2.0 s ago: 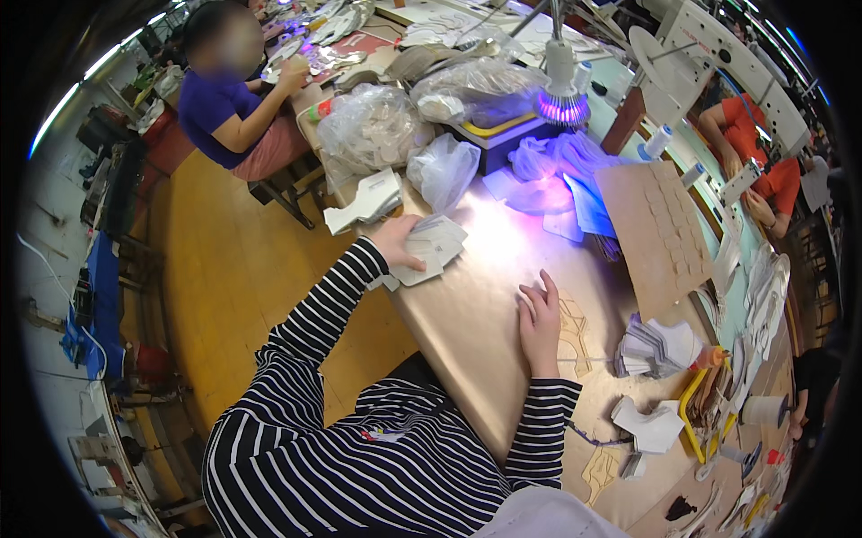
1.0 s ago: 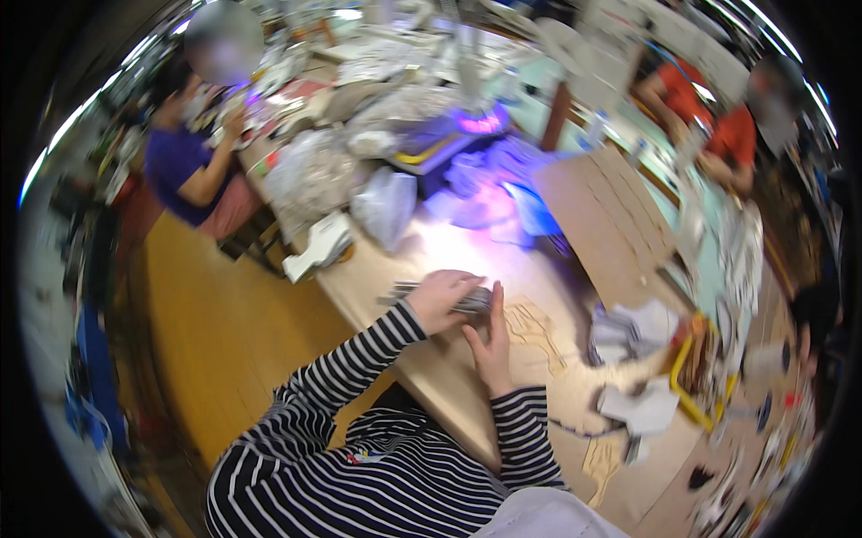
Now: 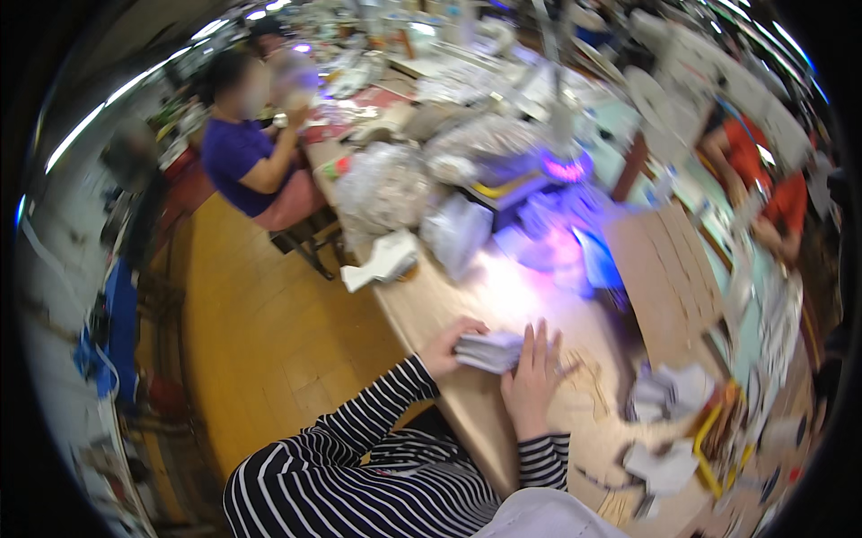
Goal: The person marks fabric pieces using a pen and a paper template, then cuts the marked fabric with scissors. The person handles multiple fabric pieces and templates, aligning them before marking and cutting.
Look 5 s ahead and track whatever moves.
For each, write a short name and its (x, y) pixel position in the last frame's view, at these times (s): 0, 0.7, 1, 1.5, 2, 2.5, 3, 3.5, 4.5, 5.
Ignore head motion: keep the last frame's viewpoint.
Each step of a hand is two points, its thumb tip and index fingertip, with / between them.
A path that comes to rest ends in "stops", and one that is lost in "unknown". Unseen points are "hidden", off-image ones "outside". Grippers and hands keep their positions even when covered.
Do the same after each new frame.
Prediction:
stack of white fabric pieces: (490, 351) (493, 326) (498, 333) (510, 325) (507, 332) (524, 286) (529, 268) stops
tan paper template with green markings: (586, 379) (586, 379) (586, 379) (586, 379) (586, 379) (586, 379) (586, 379) (577, 372) (587, 389) (525, 327)
left hand: (475, 360)/(486, 328) (494, 348)/(491, 299) (489, 353)/(491, 298) (499, 352)/(505, 303) (498, 346)/(505, 317) (493, 285)/(492, 276) (497, 281)/(492, 252) (496, 297)/(495, 264) (513, 326)/(530, 320) (501, 337)/(509, 322)
right hand: (509, 367)/(530, 327) (512, 344)/(516, 307) (515, 352)/(520, 315) (501, 354)/(531, 304) (505, 355)/(524, 313) (589, 420)/(599, 402) (587, 427)/(602, 408) (587, 405)/(601, 392) (594, 427)/(601, 422) (577, 395)/(595, 371)

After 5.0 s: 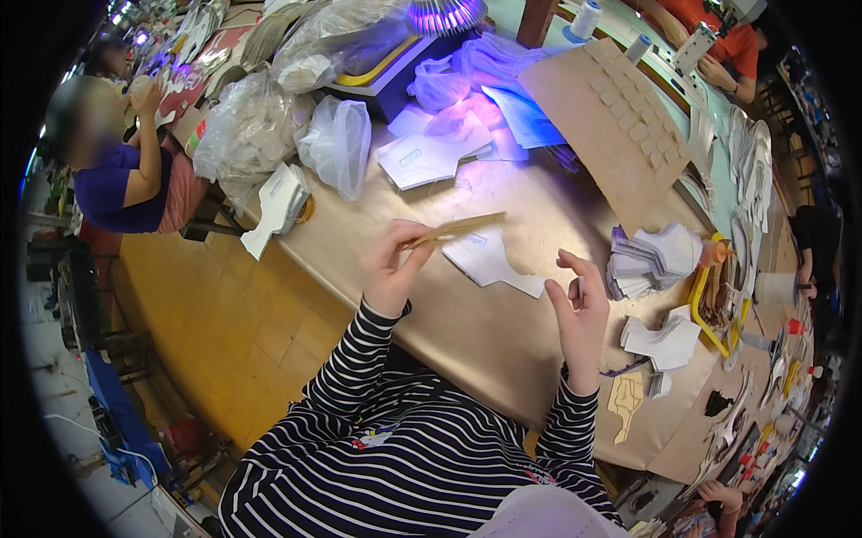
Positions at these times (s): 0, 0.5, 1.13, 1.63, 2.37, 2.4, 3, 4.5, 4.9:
tan paper template with green markings: (455, 229) (426, 268) (499, 250) (483, 251) stops
thin translucent pen: hidden hidden hidden (517, 306) (532, 310) (532, 311) (551, 312) stops
left hand: (432, 248)/(435, 228) (476, 304)/(503, 292) (492, 310)/(515, 268) (455, 258)/(450, 238) (467, 290)/(457, 247) (466, 289)/(456, 247) (474, 289)/(458, 243) (479, 290)/(469, 249) (482, 291)/(472, 252)
right hand: (546, 287)/(559, 254) (514, 323)/(520, 293) (516, 308)/(523, 283) (513, 299)/(517, 269) (520, 305)/(527, 280) (520, 306)/(527, 280) (536, 306)/(546, 280) stops

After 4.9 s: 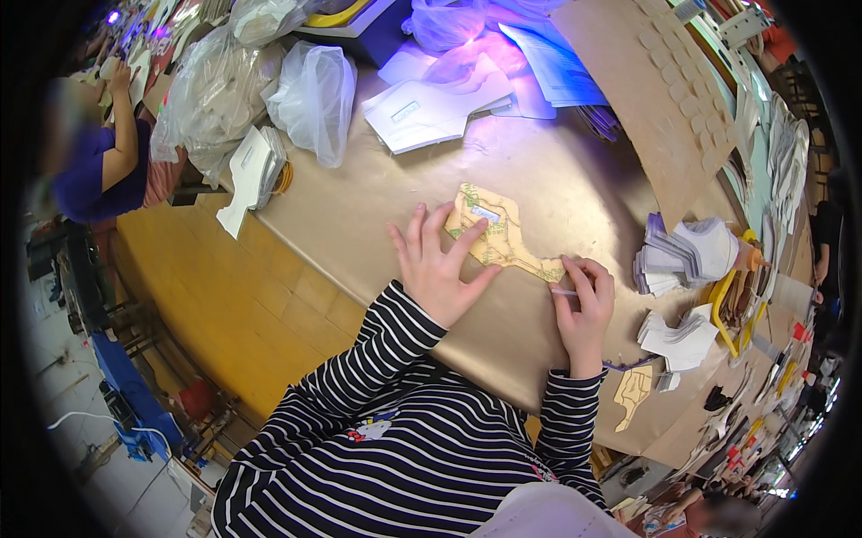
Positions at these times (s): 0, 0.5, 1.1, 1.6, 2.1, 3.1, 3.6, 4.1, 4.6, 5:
thin translucent pen: (567, 292) (603, 267) (537, 211) (606, 214) (592, 246) (542, 243) (539, 214) (509, 215) (542, 214) (542, 204)
left hand: (491, 268)/(482, 224) (500, 269)/(489, 221) (502, 274)/(491, 224) (500, 274)/(490, 228) (492, 272)/(507, 234) (497, 268)/(508, 232) (502, 269)/(503, 239) (500, 269)/(499, 242) (503, 271)/(508, 234) (502, 270)/(506, 234)
right hand: (554, 287)/(565, 260) (638, 266)/(606, 248) (503, 211)/(503, 201) (561, 204)/(570, 199) (555, 235)/(562, 229) (524, 230)/(521, 222) (503, 213)/(503, 200) (485, 211)/(483, 200) (516, 214)/(514, 206) (507, 204)/(509, 197)

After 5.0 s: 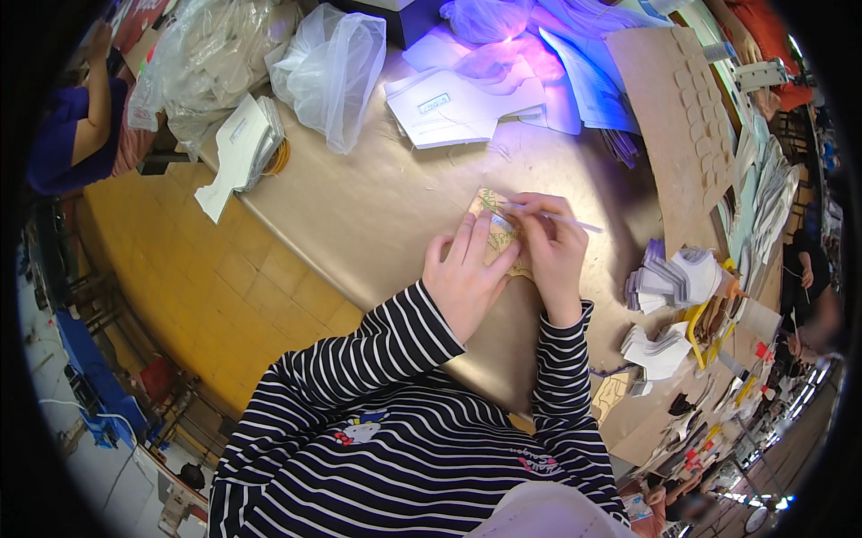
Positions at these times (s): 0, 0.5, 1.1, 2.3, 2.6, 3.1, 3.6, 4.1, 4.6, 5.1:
tan paper template with green markings: (501, 234) (497, 240) (503, 229) (485, 235) (481, 238) (485, 210) (505, 235) stops
thin translucent pen: (555, 218) (518, 226) (548, 219) (520, 218) (509, 219) (505, 231) (592, 235) (575, 269) (504, 285) (519, 288)
left hand: (503, 276)/(513, 242) (501, 273)/(504, 248) (505, 274)/(508, 242) (499, 273)/(505, 239) (498, 273)/(507, 241) (492, 274)/(496, 246) (502, 276)/(516, 241) (500, 276)/(509, 237) (484, 259)/(480, 212) (490, 266)/(489, 218)
right hand: (520, 212)/(522, 206) (498, 221)/(496, 208) (522, 212)/(518, 205) (490, 214)/(493, 203) (484, 227)/(485, 216) (481, 245)/(484, 239) (551, 227)/(559, 223) (533, 257)/(550, 253) (481, 266)/(486, 263) (496, 265)/(498, 265)

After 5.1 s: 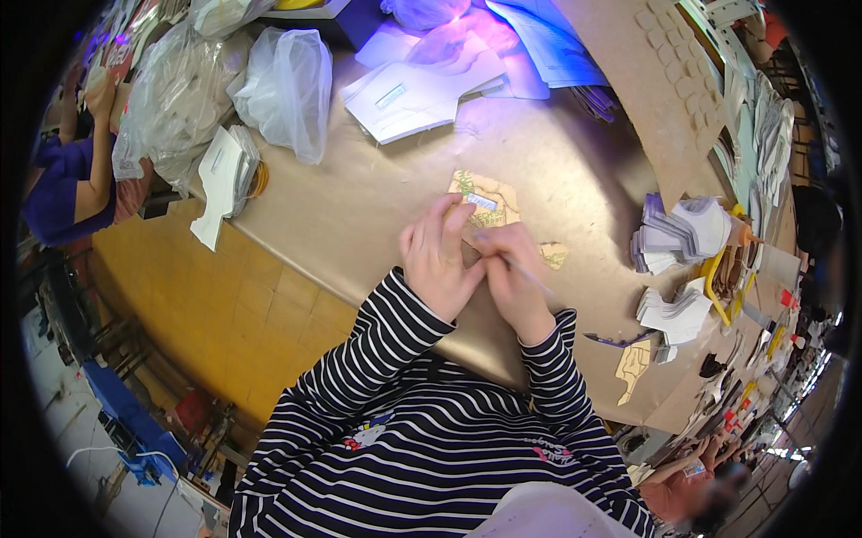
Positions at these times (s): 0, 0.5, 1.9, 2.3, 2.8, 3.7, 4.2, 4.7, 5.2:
thin translucent pen: (515, 266) (529, 260) (557, 278) (537, 264) (553, 267) (637, 274) (601, 271) (616, 293) (634, 298)
left hand: (483, 249)/(470, 200) (493, 257)/(492, 219) (490, 256)/(492, 217) (489, 256)/(492, 218) (491, 259)/(494, 219) (493, 257)/(489, 218) (492, 253)/(485, 217) (504, 247)/(484, 216) (515, 246)/(482, 218)
right hand: (488, 247)/(489, 247) (511, 232)/(510, 229) (515, 252)/(521, 259) (503, 255)/(505, 258) (513, 255)/(519, 258) (568, 254)/(579, 260) (523, 254)/(525, 258) (544, 263)/(548, 270) (558, 262)/(562, 266)

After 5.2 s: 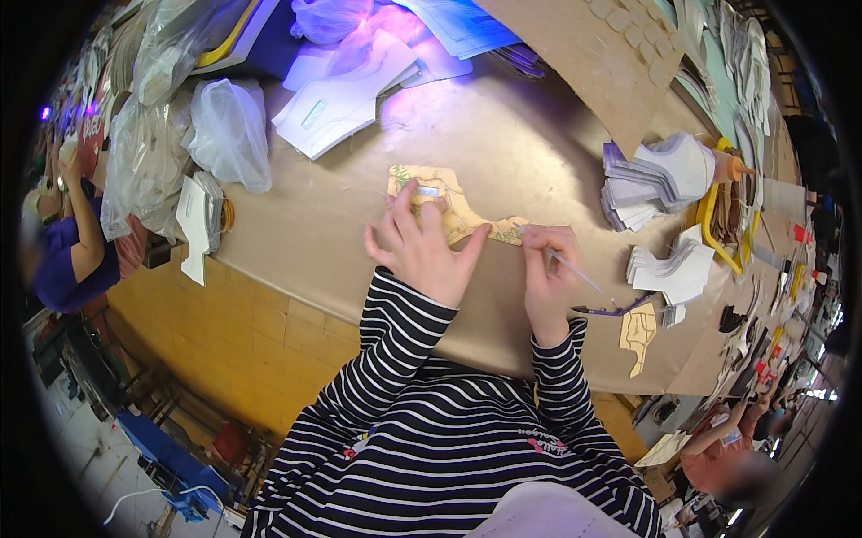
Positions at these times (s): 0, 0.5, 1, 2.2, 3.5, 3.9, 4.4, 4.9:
tan paper template with green markings: (444, 204) (443, 206) (442, 206) (444, 206) (454, 228) (504, 258) (536, 293) (533, 289)
thin translucent pen: (564, 262) (548, 257) (564, 243) (569, 264) (576, 304) stops
purple scissors: (613, 312) (613, 312) (613, 312) (613, 312) (608, 304) (559, 379) (526, 420) (524, 415)
left hand: (481, 229)/(438, 208) (478, 229)/(437, 211) (482, 231)/(434, 208) (483, 229)/(434, 208) (425, 227)/(403, 192) (452, 276)/(446, 264) (473, 317)/(469, 320) (462, 316)/(462, 314)
right hand: (526, 237)/(530, 240) (518, 246)/(526, 232) (523, 250)/(528, 233) (525, 243)/(519, 244) (602, 303)/(605, 289) (566, 331)/(553, 316) (491, 342)/(469, 358) (484, 343)/(462, 362)

